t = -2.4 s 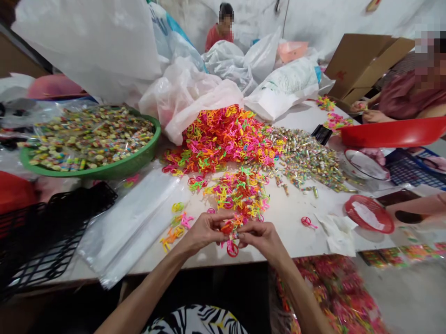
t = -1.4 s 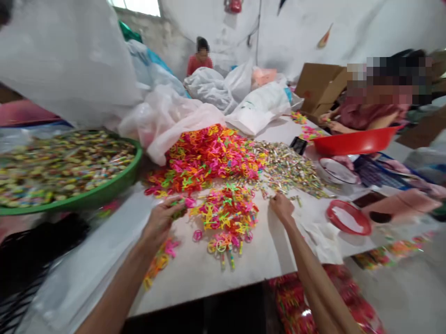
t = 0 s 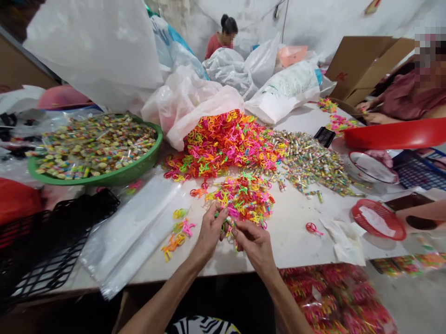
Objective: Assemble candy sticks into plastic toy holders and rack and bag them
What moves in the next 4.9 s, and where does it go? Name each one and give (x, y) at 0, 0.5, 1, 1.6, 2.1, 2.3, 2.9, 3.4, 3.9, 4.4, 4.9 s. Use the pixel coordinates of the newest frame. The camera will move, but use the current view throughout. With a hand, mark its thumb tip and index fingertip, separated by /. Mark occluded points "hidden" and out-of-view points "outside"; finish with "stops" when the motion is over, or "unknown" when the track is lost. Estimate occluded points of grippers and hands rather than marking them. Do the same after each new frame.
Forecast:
red and orange plastic toy bicycle: hidden hidden (201, 193) (234, 223) (235, 230) (234, 232) (231, 230) (234, 226) (235, 222) (233, 219) (230, 205)
striped candy stick: hidden hidden (282, 185) (245, 219) (242, 222) (239, 225) (238, 226) (241, 219) (240, 222) (235, 221) (237, 206)
striped candy stick: hidden hidden hidden hidden (268, 225) (265, 225) (262, 234) (264, 227) (259, 236) (253, 237) (255, 218)
left hand: (228, 210)/(226, 216) (202, 192)/(204, 192) (205, 189)/(202, 189) (234, 217)/(234, 213) (236, 222)/(236, 219) (236, 225)/(233, 224) (236, 222)/(232, 223) (237, 216)/(233, 216) (235, 210)/(235, 217) (233, 209)/(231, 216) (231, 194)/(233, 198)
right hand: (233, 230)/(227, 228) (272, 196)/(271, 188) (282, 187)/(281, 186) (247, 213)/(245, 215) (246, 220)/(244, 220) (244, 223)/(243, 222) (241, 228)/(240, 229) (246, 216)/(244, 216) (243, 223)/(239, 218) (235, 224)/(231, 219) (241, 209)/(238, 205)

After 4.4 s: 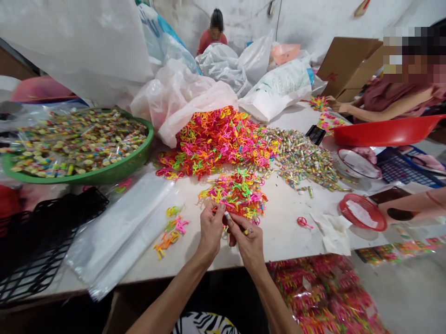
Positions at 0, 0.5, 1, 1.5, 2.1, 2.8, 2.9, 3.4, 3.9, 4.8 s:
red and orange plastic toy bicycle: (226, 215) (224, 201) hidden hidden hidden hidden hidden hidden hidden hidden
striped candy stick: (229, 217) (230, 202) hidden hidden hidden hidden hidden hidden hidden hidden
striped candy stick: (246, 232) (248, 214) (268, 189) (225, 210) (225, 220) (231, 215) (231, 216) (230, 222) hidden hidden
green toy bicycle with yellow wheels: hidden hidden (196, 159) (201, 195) (220, 213) (225, 218) (225, 221) (226, 224) hidden hidden
left hand: (227, 205)/(225, 212) (225, 191)/(227, 194) (203, 159)/(202, 151) (196, 196)/(193, 191) (219, 208)/(214, 197) (226, 216)/(227, 204) (227, 219)/(228, 205) (230, 223)/(232, 214) (203, 173)/(205, 168) (187, 181)/(188, 183)
right hand: (229, 220)/(224, 215) (235, 205)/(231, 201) (259, 182)/(260, 182) (220, 201)/(220, 212) (220, 220)/(223, 218) (235, 209)/(235, 211) (234, 210)/(235, 213) (232, 217)/(233, 220) (253, 191)/(253, 183) (301, 187)/(299, 187)

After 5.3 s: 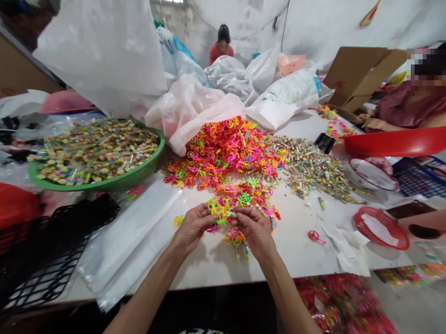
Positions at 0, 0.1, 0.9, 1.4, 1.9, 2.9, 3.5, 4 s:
yellow and green plastic toy bicycle: (220, 213) (221, 214) (224, 235) (225, 237) (226, 237) hidden hidden hidden
striped candy stick: (233, 215) (233, 216) (231, 231) (233, 235) (234, 237) hidden hidden hidden
pink and red plastic toy bicycle: hidden hidden hidden hidden hidden (196, 190) (226, 219) (236, 232)
striped candy stick: hidden hidden hidden hidden hidden (300, 190) (259, 211) (246, 226)
left hand: (220, 217)/(219, 204) (220, 218)/(222, 208) (225, 233)/(226, 224) (228, 238)/(229, 228) (230, 238)/(232, 228) (203, 185)/(194, 191) (233, 225)/(232, 226) (238, 231)/(239, 230)
right hand: (237, 214)/(237, 211) (238, 215)/(237, 212) (236, 230)/(232, 226) (236, 242)/(234, 238) (235, 240)/(231, 236) (305, 195)/(300, 192) (261, 205)/(261, 200) (251, 223)/(251, 221)

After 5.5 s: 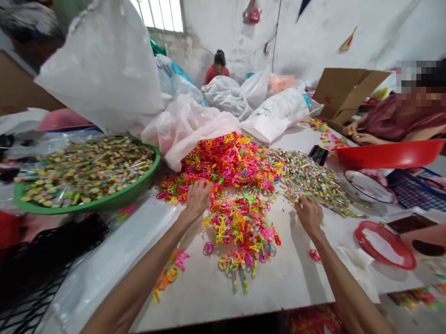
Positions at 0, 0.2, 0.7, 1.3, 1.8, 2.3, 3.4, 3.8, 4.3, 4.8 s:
yellow plastic toy bicycle: hidden hidden (197, 215) (193, 233) (180, 236) (181, 239) (225, 272) (246, 280) (249, 283) (244, 279)
striped candy stick: hidden (296, 211) (239, 229) (209, 240) (194, 245) (194, 239) (243, 268) (253, 276) (255, 276) (254, 279)
pink toy bicycle with red wheels: hidden hidden (184, 210) (180, 245) (168, 233) (164, 241) (202, 269) (225, 266) (230, 267) (227, 264)
left hand: (208, 193)/(213, 185) (218, 193)/(216, 184) (188, 214)/(187, 203) (187, 235)/(185, 233) (176, 236)/(170, 220) (168, 239)/(168, 235) (220, 270)/(215, 253) (243, 273)/(241, 255) (248, 279)/(245, 258) (244, 277)/(238, 254)
right hand: (299, 204)/(297, 202) (293, 203)/(293, 203) (236, 231)/(238, 227) (196, 239)/(197, 227) (187, 243)/(188, 234) (191, 230)/(194, 237) (238, 264)/(244, 261) (256, 275)/(255, 268) (258, 274)/(257, 271) (251, 278)/(251, 278)

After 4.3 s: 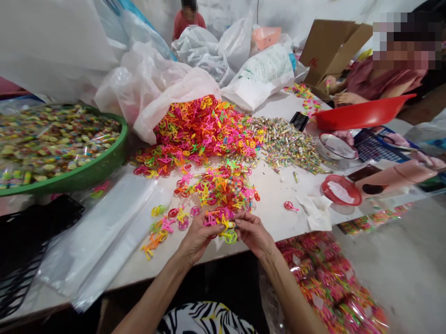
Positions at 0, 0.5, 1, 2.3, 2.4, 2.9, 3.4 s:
pink toy bicycle with red wheels: (210, 220) (209, 219) (142, 212) (203, 213) (210, 212) stops
left hand: (226, 226)/(225, 212) (224, 226)/(219, 211) (151, 210)/(149, 204) (205, 211)/(207, 207) (210, 211)/(210, 208) (212, 218)/(210, 212) (215, 216)/(213, 212)
right hand: (236, 221)/(235, 220) (229, 226)/(230, 226) (235, 211)/(235, 198) (273, 190)/(271, 187) (283, 180)/(281, 177) (289, 169)/(286, 168) (286, 172)/(284, 174)

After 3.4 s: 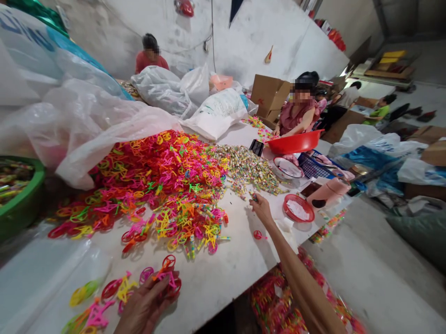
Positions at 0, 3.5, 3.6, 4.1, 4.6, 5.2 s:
pink toy bicycle with red wheels: (168, 275) (183, 266) (194, 257) (199, 259) (197, 274) (197, 268)
striped candy stick: (254, 198) (246, 195) (230, 218) (207, 256) (205, 269) (205, 265)
left hand: (175, 278)/(173, 271) (187, 263)/(184, 260) (197, 258)/(196, 257) (198, 257)/(196, 243) (196, 268)/(196, 253) (196, 264)/(192, 251)
right hand: (251, 200)/(250, 201) (247, 194)/(245, 197) (233, 218)/(229, 219) (212, 253)/(206, 252) (209, 266)/(203, 268) (204, 266)/(201, 266)

